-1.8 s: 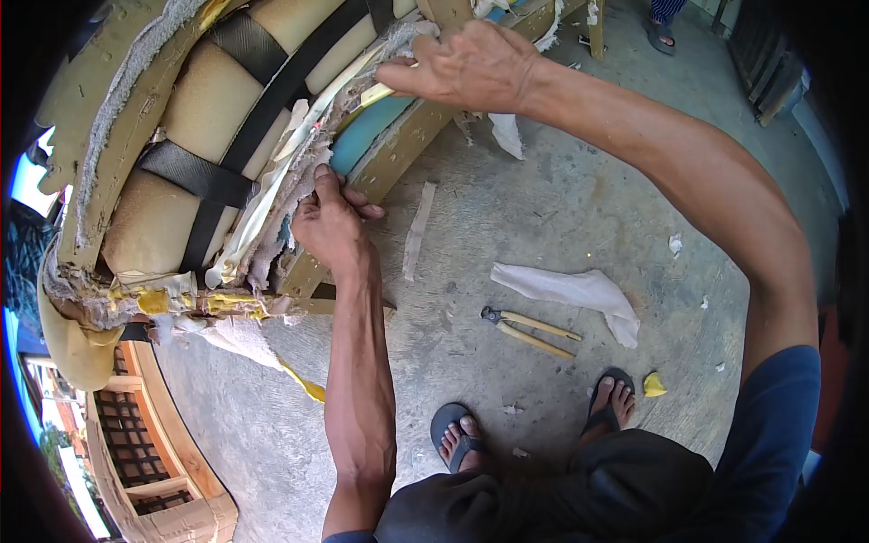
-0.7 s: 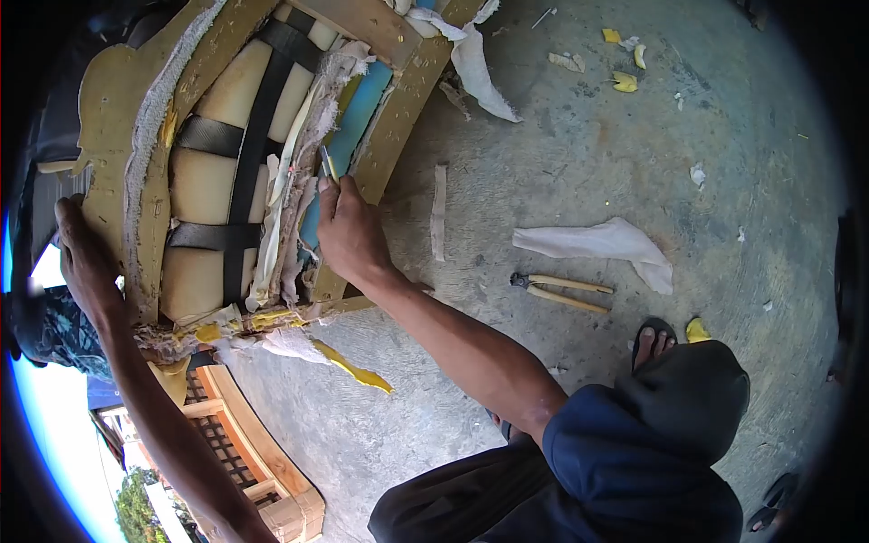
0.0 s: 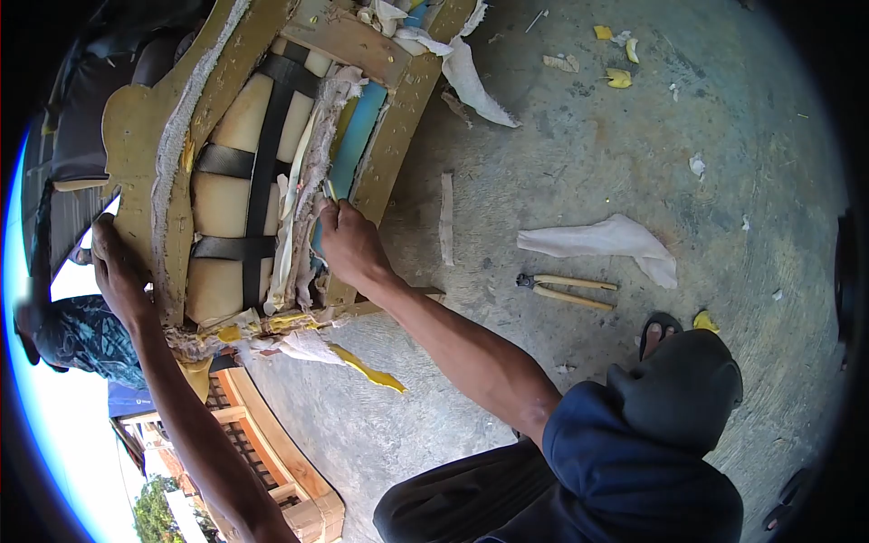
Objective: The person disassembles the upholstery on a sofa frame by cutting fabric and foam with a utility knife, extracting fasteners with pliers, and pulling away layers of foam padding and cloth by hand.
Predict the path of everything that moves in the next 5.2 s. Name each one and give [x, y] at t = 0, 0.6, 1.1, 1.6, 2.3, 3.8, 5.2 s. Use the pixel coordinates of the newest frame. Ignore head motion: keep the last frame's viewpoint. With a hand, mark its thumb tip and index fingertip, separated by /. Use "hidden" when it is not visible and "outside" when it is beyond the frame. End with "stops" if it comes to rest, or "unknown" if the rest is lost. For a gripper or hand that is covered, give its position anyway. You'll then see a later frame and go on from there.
yellow utility knife: [333, 197] [425, 196] [415, 181] [441, 166] [457, 181] [358, 131] [360, 142]
gold-framed sofa: [278, 156] [262, 148] [262, 148] [262, 148] [262, 148] [262, 148] [285, 123]
small thin fabric scrap: hidden hidden hidden [402, 412] hidden [423, 382] [423, 382]
left hand: [98, 221]/[113, 218] [333, 153]/[320, 139] [335, 230]/[331, 228] [396, 404]/[400, 422] [295, 211]/[316, 231] [346, 214]/[328, 169] [131, 277]/[130, 271]
right hand: [325, 202]/[331, 223] [420, 205]/[420, 231] [410, 193]/[411, 222] [435, 181]/[431, 213] [451, 195]/[449, 226] [327, 149]/[339, 144] [351, 151]/[355, 166]

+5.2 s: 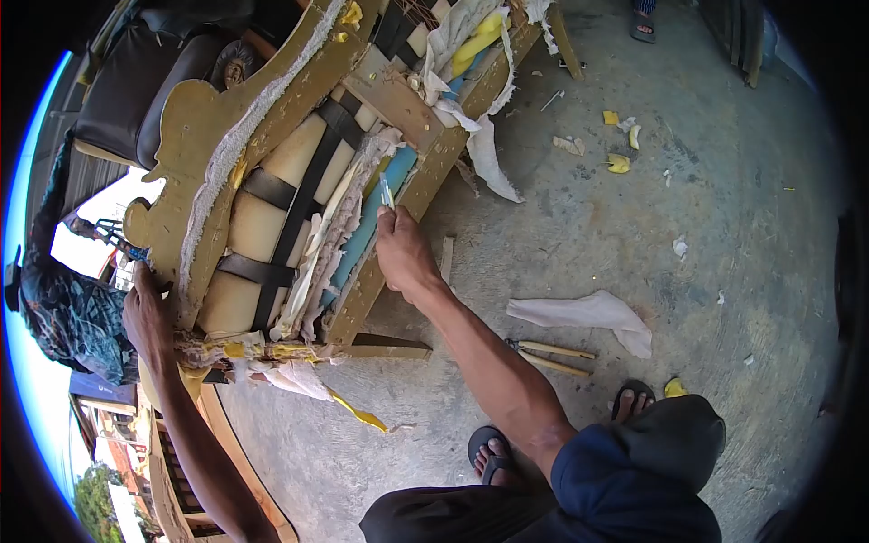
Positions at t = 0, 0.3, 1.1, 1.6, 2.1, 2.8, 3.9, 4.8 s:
yellow utility knife: [387, 198] [363, 223] [383, 189] [389, 185] [386, 176] [383, 183] [504, 286] [504, 286]
yellow-handled pliers: [550, 356] [550, 356] [550, 356] [550, 356] [550, 356] [550, 356] [509, 358] [298, 320]
gold-framed sofa: [319, 163] [312, 170] [313, 167] [312, 163] [312, 161] [311, 158] [311, 221] [292, 209]
left hand: [145, 267]/[142, 260] [145, 263]/[152, 275] [141, 263]/[156, 273] [142, 261]/[156, 270] [145, 259]/[154, 275] [149, 263]/[157, 277] [155, 266]/[147, 259] [140, 266]/[153, 281]
right hand: [382, 206]/[381, 220] [363, 222]/[369, 231] [375, 196]/[379, 206] [377, 200]/[379, 212] [358, 194]/[375, 183] [364, 199]/[377, 194] [537, 375]/[531, 341] [390, 241]/[387, 225]

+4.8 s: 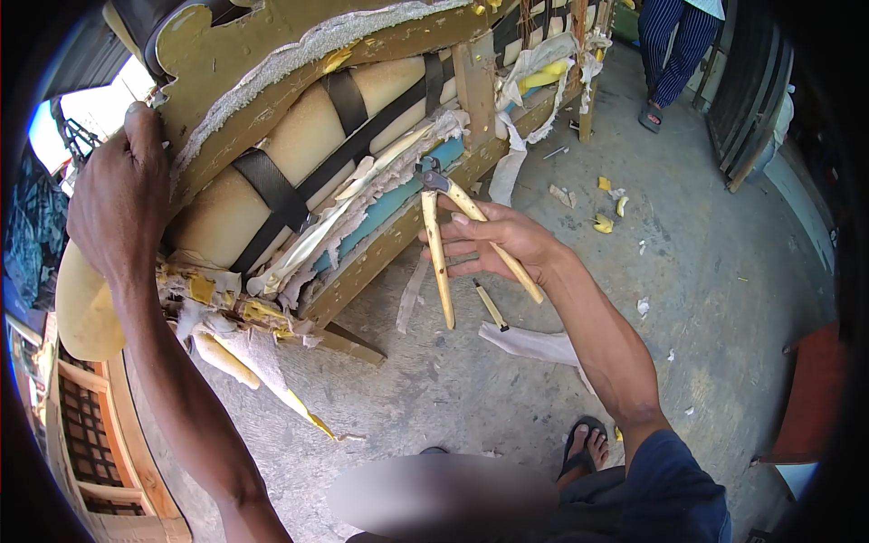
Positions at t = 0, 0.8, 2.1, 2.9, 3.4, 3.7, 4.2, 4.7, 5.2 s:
yellow-handled pliers: [462, 238] [499, 320] [508, 233] [480, 167] [500, 208] [486, 190] [495, 141] [503, 208] [483, 182]
gold-framed sofa: [339, 143] [339, 135] [356, 132] [351, 123] [355, 125] [354, 124] [351, 139] [358, 137] [360, 133]
right hand: [453, 214]/[432, 201] [508, 319]/[520, 312] [485, 230]/[482, 205] [497, 184]/[497, 165] [476, 199]/[478, 176] [461, 181]/[469, 157] [521, 154]/[513, 135] [485, 205]/[487, 177] [461, 186]/[472, 179]

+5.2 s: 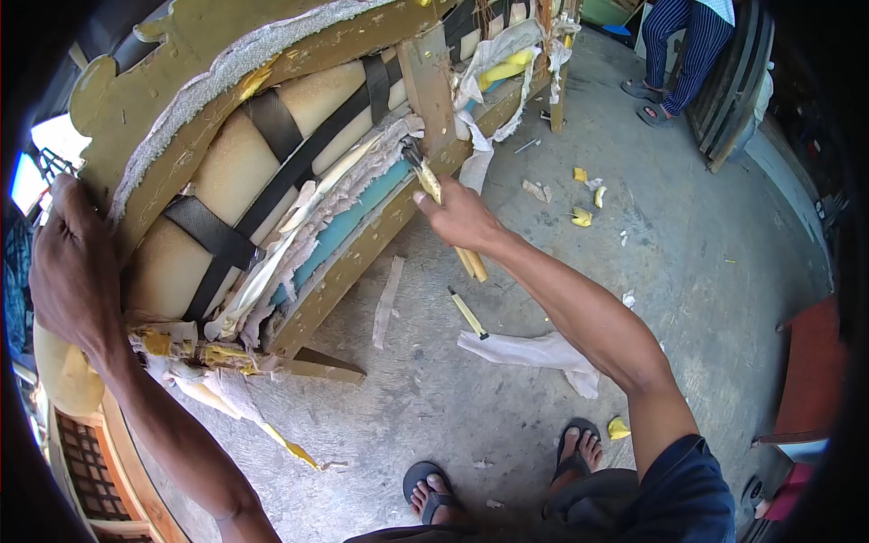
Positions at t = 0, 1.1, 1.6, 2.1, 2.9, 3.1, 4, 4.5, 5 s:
yellow utility knife: [468, 314] [468, 314] [468, 314] [468, 314] [468, 314] [468, 314] [461, 302] [414, 175] [406, 160]
yellow-handled pliers: [437, 197] [395, 406] [428, 209] [407, 197] [457, 366] [466, 361] [515, 306] stops
gold-framed sofa: [306, 152] [288, 156] [279, 153] [274, 154] [277, 171] [277, 171] [277, 171] [220, 177] [220, 179]
left hand: [71, 173]/[75, 207] [69, 171]/[63, 195] [70, 167]/[63, 203] [66, 173]/[61, 204] [398, 214]/[393, 157] [404, 208]/[392, 151] [400, 215]/[402, 168] unknown
right hand: [420, 198]/[434, 187] [420, 424]/[415, 402] [409, 196]/[419, 179] [402, 212]/[421, 196] [444, 365]/[450, 350] [453, 359]/[458, 344] [467, 308]/[471, 298] [406, 194]/[394, 202] [400, 171]/[398, 161]

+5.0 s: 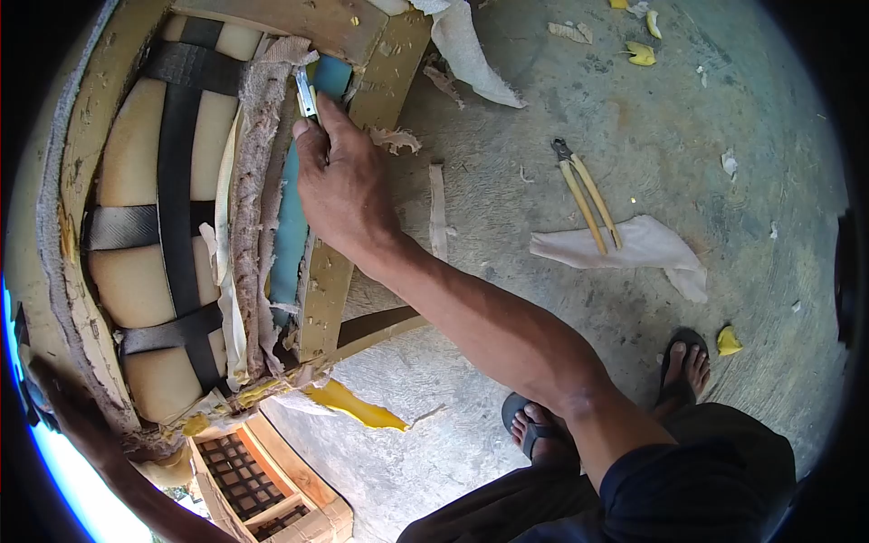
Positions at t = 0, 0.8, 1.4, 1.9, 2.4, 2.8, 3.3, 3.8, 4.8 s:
yellow utility knife: [307, 99] [322, 109] [310, 112] [312, 88] [306, 102] [302, 146] [283, 198] [273, 305] hidden
gold-framed sofa: [204, 204] [216, 186] [219, 185] [218, 182] [221, 178] [223, 171] [210, 192] [213, 190] [237, 156]
left hand: [41, 375]/[34, 353] [53, 371]/[36, 347] [38, 366]/[36, 341] [41, 360]/[46, 332] [52, 360]/[56, 336] [44, 358]/[46, 328] [38, 358]/[48, 333] [37, 360]/[45, 325] [75, 370]/[101, 334]
right hand: [307, 118]/[312, 99] [321, 143]/[326, 137] [309, 129]/[309, 111] [321, 128]/[323, 139] [303, 127]/[308, 103] [312, 156]/[317, 156] [285, 231]/[285, 199] [291, 319]/[279, 283] unknown

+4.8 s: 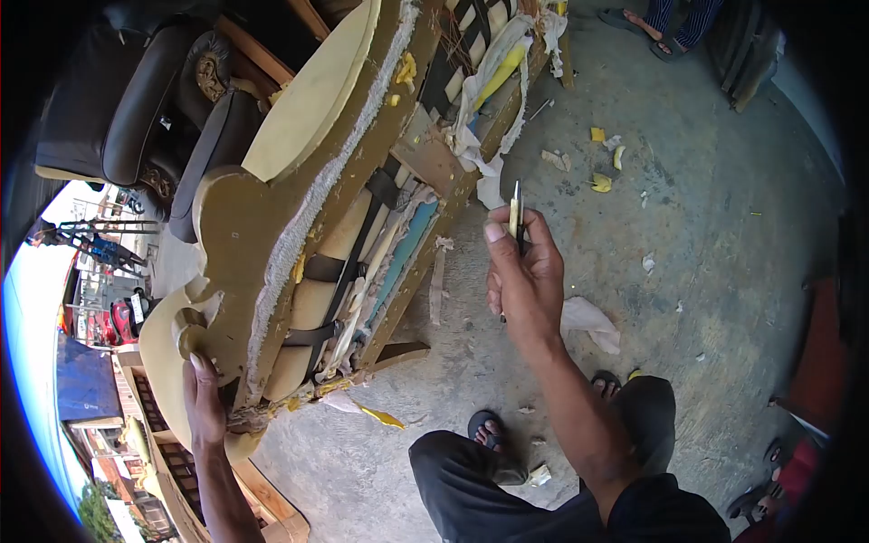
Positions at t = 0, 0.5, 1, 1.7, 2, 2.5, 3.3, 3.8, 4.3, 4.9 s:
yellow utility knife: [516, 224] outside [329, 50] [330, 56] [321, 63] [320, 58] stops
gold-framed sofa: [333, 217] [313, 121] [340, 78] [333, 108] [350, 98] [330, 92] [369, 79] [376, 70] [379, 84] [321, 115]
left hand: [188, 352]/[201, 325] [298, 165]/[318, 179] [334, 167]/[330, 170] [294, 229]/[300, 250] [290, 239]/[294, 279] [292, 204]/[298, 211] [350, 188]/[353, 202] [353, 186]/[358, 201] [364, 193]/[375, 215] [269, 272]/[259, 265]
right hand: [494, 223]/[491, 220] outside [340, 51]/[332, 33] [334, 59]/[333, 44] [329, 64]/[328, 46] [322, 64]/[324, 43] [320, 65]/[329, 45] [320, 63]/[325, 43] [313, 64]/[330, 45] [312, 65]/[326, 44]

